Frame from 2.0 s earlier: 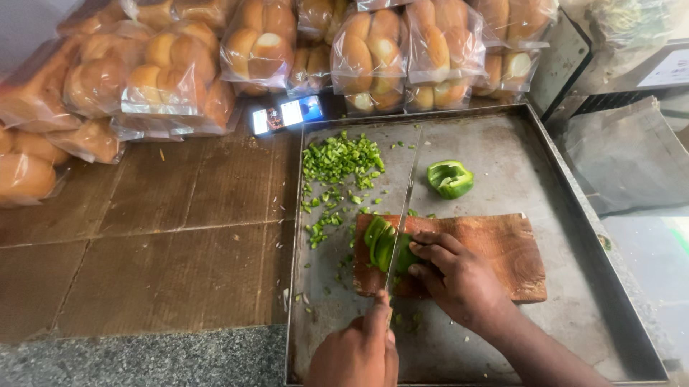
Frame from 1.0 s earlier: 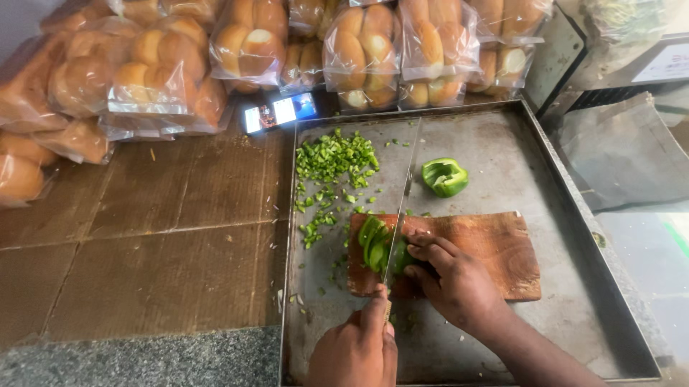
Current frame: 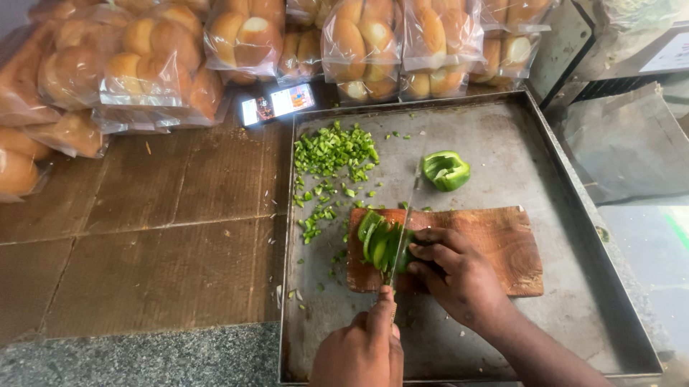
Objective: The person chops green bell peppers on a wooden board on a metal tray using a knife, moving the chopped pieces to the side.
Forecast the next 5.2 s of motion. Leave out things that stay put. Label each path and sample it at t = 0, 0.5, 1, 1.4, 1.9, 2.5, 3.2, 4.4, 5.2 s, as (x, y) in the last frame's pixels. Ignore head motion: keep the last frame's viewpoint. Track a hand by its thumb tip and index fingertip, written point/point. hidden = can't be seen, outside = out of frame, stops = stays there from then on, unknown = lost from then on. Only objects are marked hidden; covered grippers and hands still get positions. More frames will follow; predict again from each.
long knife with wooden handle: (404, 231) (409, 224) (406, 222) (404, 239) (409, 220) (407, 234) (413, 210) (411, 213) (407, 239)
left hand: (391, 335)/(384, 287) (389, 346)/(385, 290) (392, 333)/(385, 285) (389, 350)/(384, 302) (394, 325)/(388, 281) (383, 348)/(379, 297) (396, 317)/(388, 277) (395, 315)/(388, 274) (379, 359)/(377, 315)

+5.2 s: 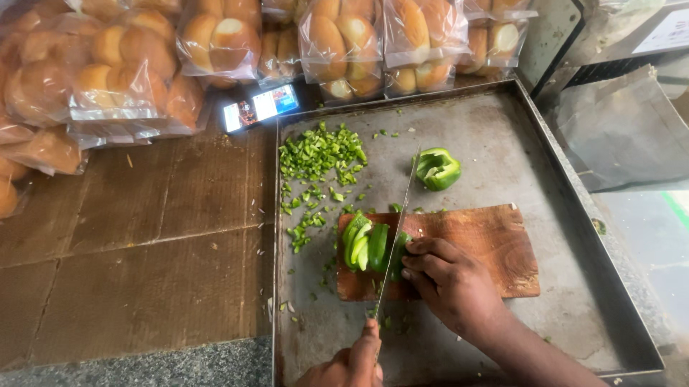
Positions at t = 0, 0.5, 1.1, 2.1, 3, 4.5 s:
long knife with wooden handle: (396, 242) (401, 214) (408, 214) (414, 229) (313, 235) (320, 240)
sliced green bell pepper piece: (376, 245) (376, 248) (375, 249) (375, 256) (385, 271) (476, 257)
bunch of cut green pepper bits: hidden hidden hidden hidden (352, 241) (374, 251)
left hand: (371, 367)/(368, 321) (391, 324)/(384, 278) (397, 326)/(388, 281) (400, 330)/(394, 288) (329, 350)/(311, 318) (332, 345)/(315, 314)
right hand: (410, 274)/(409, 263) (417, 273)/(409, 262) (418, 273)/(412, 263) (420, 274)/(414, 260) (421, 272)/(393, 247) (394, 268)/(368, 229)

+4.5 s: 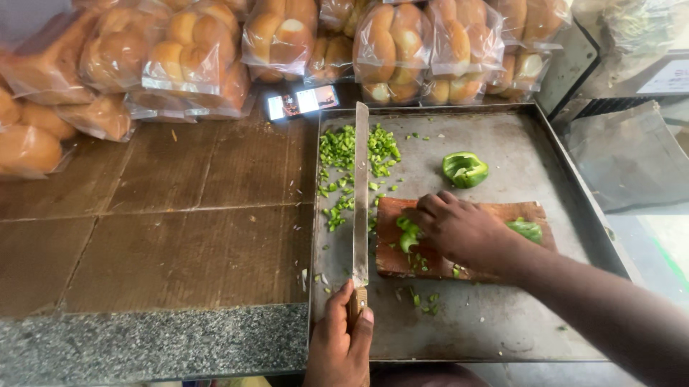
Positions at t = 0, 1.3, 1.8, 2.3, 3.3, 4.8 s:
long knife with wooden handle: (361, 215) (364, 217) (385, 210) (395, 209) (405, 204) (407, 209)
left hand: (368, 313)/(352, 284) (369, 316)/(352, 285) (383, 312)/(369, 270) (390, 313)/(380, 260) (407, 305)/(394, 256) (407, 308)/(393, 263)
right hand: (428, 247)/(403, 211) (415, 255)/(397, 232) (416, 249)/(412, 230) (421, 248)/(414, 233) (429, 247)/(425, 237) (433, 250)/(429, 240)

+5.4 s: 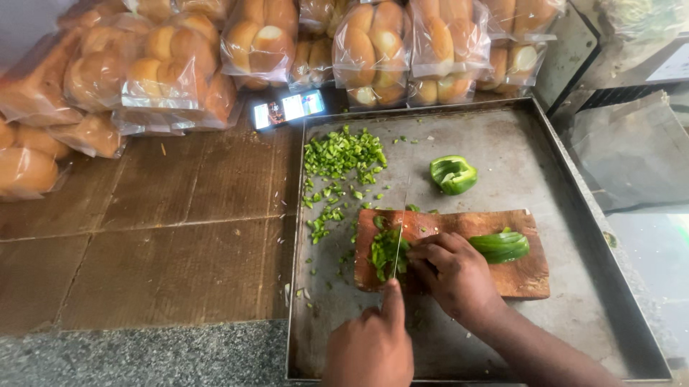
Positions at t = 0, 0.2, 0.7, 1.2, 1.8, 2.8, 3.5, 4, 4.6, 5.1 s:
long knife with wooden handle: (403, 220) (401, 221) (409, 209) (413, 206) (417, 210) (415, 217) (393, 202) (391, 185) (395, 217) (388, 228)
sliced green bell pepper piece: (498, 247) (498, 247) (498, 247) (498, 247) (498, 247) (498, 247) (498, 247) (498, 247) (492, 247) (482, 241)
bunch of cut green pepper bits: (389, 250) (389, 250) (388, 245) (389, 243) (392, 243) (390, 243) (396, 245) (394, 243) (379, 238) (334, 211)
left hand: (390, 331)/(384, 275) (394, 330)/(385, 276) (402, 312)/(394, 267) (406, 318)/(396, 267) (406, 305)/(398, 261) (406, 316)/(397, 267) (387, 317)/(375, 270) (378, 310)/(371, 268) (372, 314)/(369, 277) (372, 330)/(370, 290)
right hand: (416, 263)/(414, 253) (418, 268)/(415, 254) (420, 264)/(417, 252) (425, 265)/(420, 251) (428, 265)/(428, 253) (426, 267)/(430, 257) (421, 258)/(421, 240) (406, 277)/(411, 241) (481, 270)/(479, 218) (483, 264)/(472, 224)

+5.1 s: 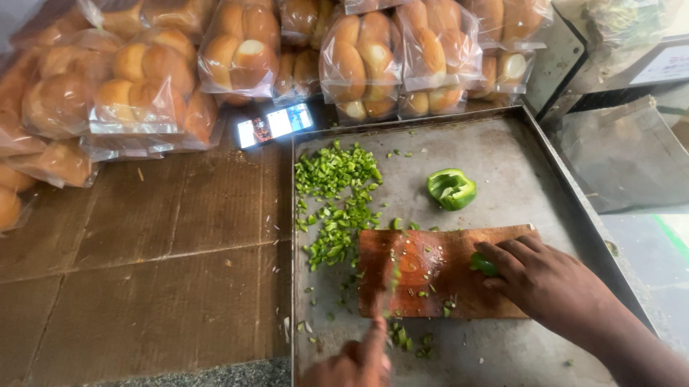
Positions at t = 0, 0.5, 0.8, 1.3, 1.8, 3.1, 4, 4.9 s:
long knife with wooden handle: (392, 253) (346, 235) (352, 231) (374, 253) (383, 247) (390, 232) (393, 235) (399, 240)
sliced green bell pepper piece: (491, 262) (498, 262) (394, 265) (386, 267) (386, 266) (390, 266) stops
left hand: (383, 364)/(378, 322) (351, 330)/(338, 283) (347, 346)/(331, 304) (368, 357)/(361, 310) (371, 353)/(362, 302) (383, 348)/(373, 295) (390, 345)/(379, 294) (396, 348)/(384, 294)
right hand: (494, 288)/(479, 245) (493, 280)/(489, 239) (392, 289)/(388, 247) (413, 293)/(397, 273) (419, 293)/(398, 278) (415, 284)/(411, 277) (428, 291)/(412, 276) (428, 298)/(415, 272)

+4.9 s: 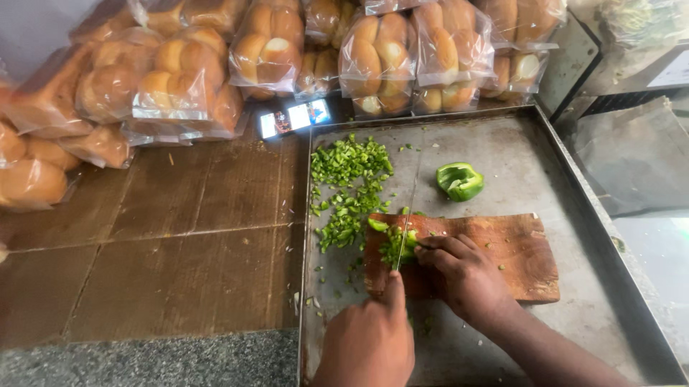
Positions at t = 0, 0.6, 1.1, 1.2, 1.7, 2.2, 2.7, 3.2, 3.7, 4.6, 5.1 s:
long knife with wooden handle: (407, 220) (417, 221) (418, 219) (420, 223) (422, 221) (415, 208) (415, 210) (419, 220) (425, 210) stops
left hand: (401, 320)/(391, 271) (399, 328)/(396, 279) (408, 319)/(401, 270) (402, 329)/(399, 280) (411, 326)/(402, 275) (408, 309)/(398, 264) (407, 312)/(397, 272) (415, 326)/(401, 271) (422, 317)/(407, 272) (440, 315)/(419, 271) (437, 312)/(415, 265)
right hand: (434, 277)/(422, 252) (435, 269)/(430, 258) (434, 274)/(425, 254) (437, 270)/(430, 255) (439, 280)/(431, 257) (435, 263)/(428, 254) (435, 265)/(433, 257) (435, 263)/(433, 255) (439, 264)/(431, 255) (439, 260)/(436, 250) (440, 260)/(435, 250)

